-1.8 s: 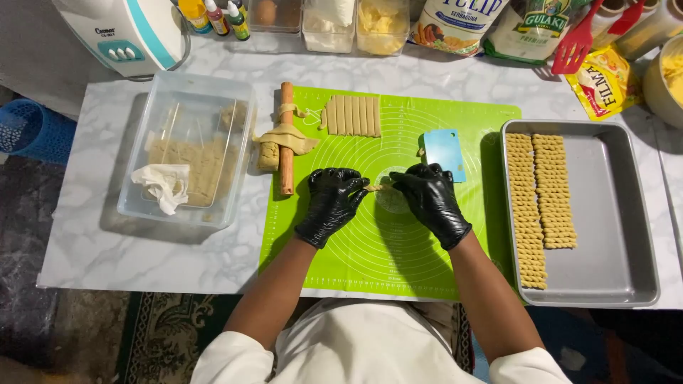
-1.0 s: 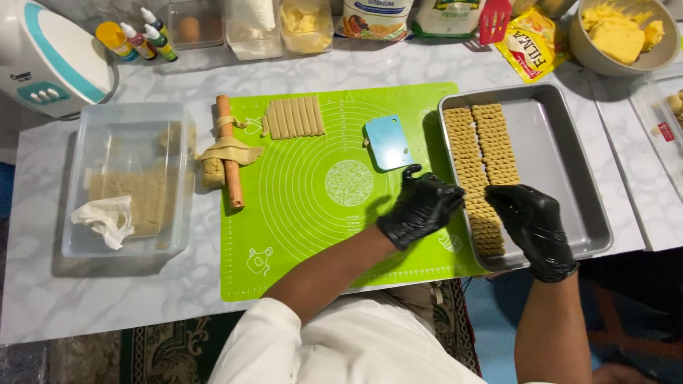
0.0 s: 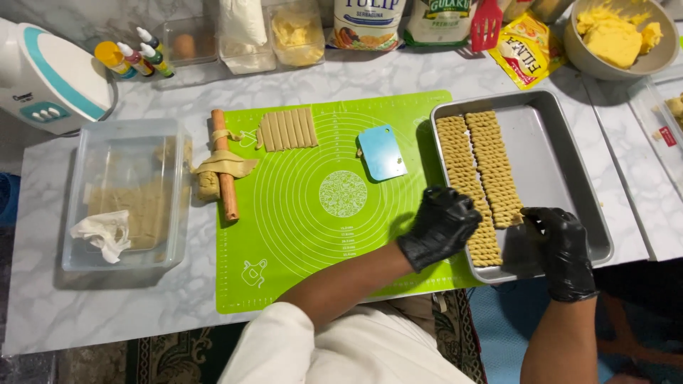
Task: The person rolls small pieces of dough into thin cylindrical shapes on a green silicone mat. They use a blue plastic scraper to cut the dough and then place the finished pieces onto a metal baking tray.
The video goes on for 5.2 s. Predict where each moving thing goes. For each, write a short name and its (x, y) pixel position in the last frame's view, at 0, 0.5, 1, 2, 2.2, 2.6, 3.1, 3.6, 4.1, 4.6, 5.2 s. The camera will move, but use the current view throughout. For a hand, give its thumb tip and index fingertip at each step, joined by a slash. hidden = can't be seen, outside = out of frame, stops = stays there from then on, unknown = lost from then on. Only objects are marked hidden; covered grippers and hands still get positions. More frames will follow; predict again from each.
dough strip: (312, 127) (312, 127) (305, 125) (315, 92) (327, 70) (310, 167) (318, 178) (323, 169) hidden hidden hidden
left hand: (471, 218)/(465, 225) (290, 170)/(289, 164) (289, 171)/(284, 162) (291, 175)/(286, 164) (293, 176)/(286, 164) (298, 179)/(292, 164) (304, 188)/(303, 174) (309, 189)/(316, 170) (319, 197)/(324, 169) (314, 210)/(319, 179) (314, 215)/(320, 182)
right hand: (526, 224)/(524, 212) (354, 176)/(349, 164) (303, 135)/(303, 128) (316, 72)/(321, 74) (321, 61)/(323, 62) (312, 156)/(314, 153) (337, 177)/(327, 170) (344, 185)/(326, 169) (337, 199)/(322, 174) (339, 212)/(322, 181) (334, 221)/(325, 185)

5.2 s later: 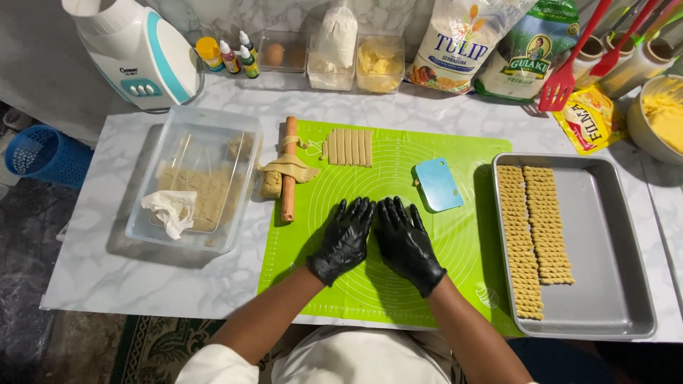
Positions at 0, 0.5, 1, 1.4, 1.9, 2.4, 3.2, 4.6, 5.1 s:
left hand: (363, 233)/(374, 203) (368, 234)/(379, 201) (365, 238)/(377, 209) (360, 252)/(377, 222) (358, 247)/(370, 216) (371, 217)/(377, 194) (369, 241)/(383, 211) (376, 214)/(382, 195) (378, 218)/(386, 196)
right hand: (378, 242)/(377, 207) (377, 234)/(377, 201) (381, 243)/(378, 213) (378, 260)/(374, 229) (390, 244)/(389, 215) (382, 243)/(378, 210) (384, 240)/(383, 208) (385, 228)/(385, 196) (379, 237)/(379, 205)

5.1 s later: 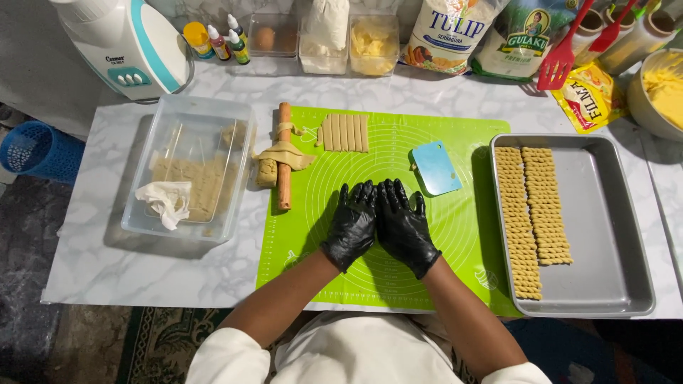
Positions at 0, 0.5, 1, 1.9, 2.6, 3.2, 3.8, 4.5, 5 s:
left hand: (376, 205)/(383, 183) (355, 212)/(369, 179) (361, 229)/(375, 199) (362, 232)/(374, 198) (353, 212)/(369, 182) (357, 216)/(378, 192) (368, 235)/(379, 210) (354, 230)/(368, 202) (357, 231)/(368, 203)
right hand: (377, 224)/(376, 192) (391, 211)/(391, 179) (379, 212)/(378, 184) (384, 230)/(378, 200) (372, 221)/(386, 187) (375, 224)/(376, 193) (376, 224)/(388, 190) (374, 233)/(382, 197) (368, 232)/(381, 196)

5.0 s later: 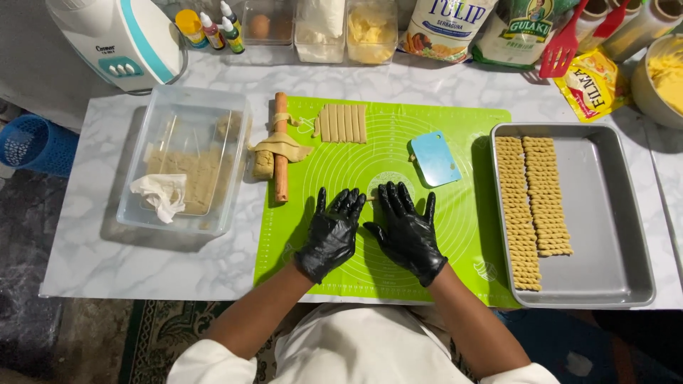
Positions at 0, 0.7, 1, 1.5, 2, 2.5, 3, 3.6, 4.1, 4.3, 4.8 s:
left hand: (355, 224)/(365, 196) (349, 215)/(350, 185) (349, 220)/(348, 188) (348, 224)/(350, 193) (342, 218)/(350, 198) (347, 195)/(348, 171) (359, 192)/(353, 168) (370, 205)/(378, 192) (379, 217)/(377, 195) (378, 203)/(379, 195) (377, 207)/(376, 190)
right hand: (365, 225)/(378, 188) (381, 223)/(392, 184) (383, 214)/(390, 178) (389, 205)/(390, 172) (393, 181)/(384, 157) (384, 190)/(383, 188) (367, 197)/(360, 194) (379, 194)/(381, 190) (383, 202)/(383, 195) stops

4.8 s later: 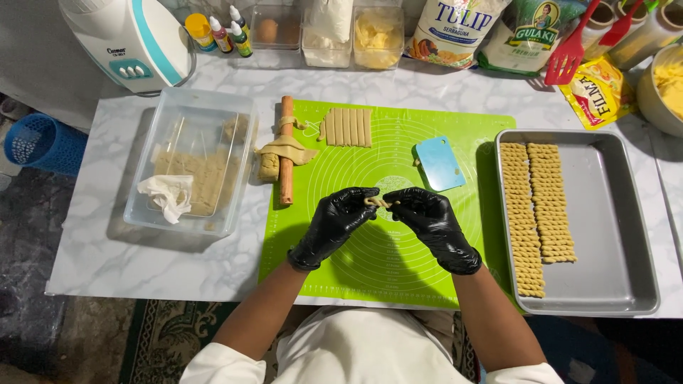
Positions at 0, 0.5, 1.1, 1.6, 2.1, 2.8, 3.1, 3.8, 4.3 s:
blue plastic scraper: (440, 163) (440, 163) (440, 163) (440, 163) (440, 163) (440, 163) (440, 163) (434, 154) (392, 178)
left hand: (383, 209)/(381, 192) (372, 195)/(371, 183) (372, 200)/(372, 192) (369, 204)/(370, 194) (367, 199)/(367, 194) (368, 195)/(367, 198) (369, 197)/(363, 203) (377, 198)/(382, 186) (378, 192)/(371, 199)
right hand: (389, 206)/(388, 195) (383, 201)/(384, 189) (388, 204)/(388, 192) (390, 207)/(388, 193) (385, 197)/(379, 192) (395, 199)/(378, 194) (398, 201)/(380, 194) (428, 174)/(451, 147) (395, 191)/(397, 163)

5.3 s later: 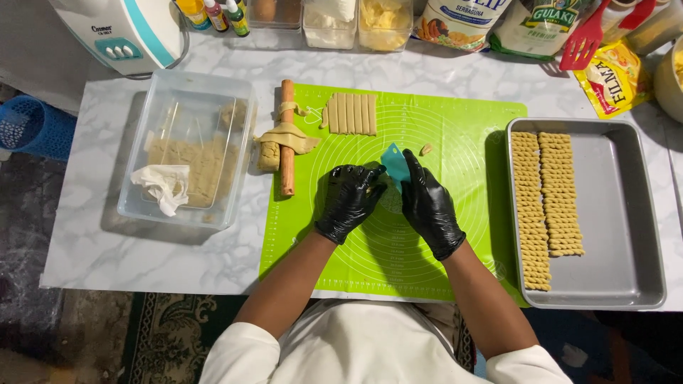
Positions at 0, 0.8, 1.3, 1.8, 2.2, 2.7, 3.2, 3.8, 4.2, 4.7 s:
dough strip: hidden (375, 188) (521, 223) (575, 259) (575, 258) (567, 257) stops
dough strip: (372, 115) (372, 115) (372, 115) (372, 115) (372, 115) (372, 115) (372, 115) (372, 109) (376, 94) (381, 112)
blue plastic scraper: (396, 166) (436, 156) stops
left hand: (383, 185)/(381, 173) (370, 190)/(364, 192) (504, 222)/(497, 229) (539, 265)/(543, 266) (539, 258)/(548, 260) (522, 247)/(516, 250) (354, 142)/(363, 119) (351, 144)/(365, 125) (351, 143)/(364, 125) (345, 140)/(361, 116)
right hand: (400, 183)/(406, 158) (389, 183)/(382, 182) (545, 229)/(537, 216) (584, 268)/(584, 257) (583, 267)/(584, 258) (587, 254)/(582, 243) (384, 158)/(387, 145) (370, 132)/(367, 114) (387, 86)/(390, 74) (383, 106)/(385, 100)

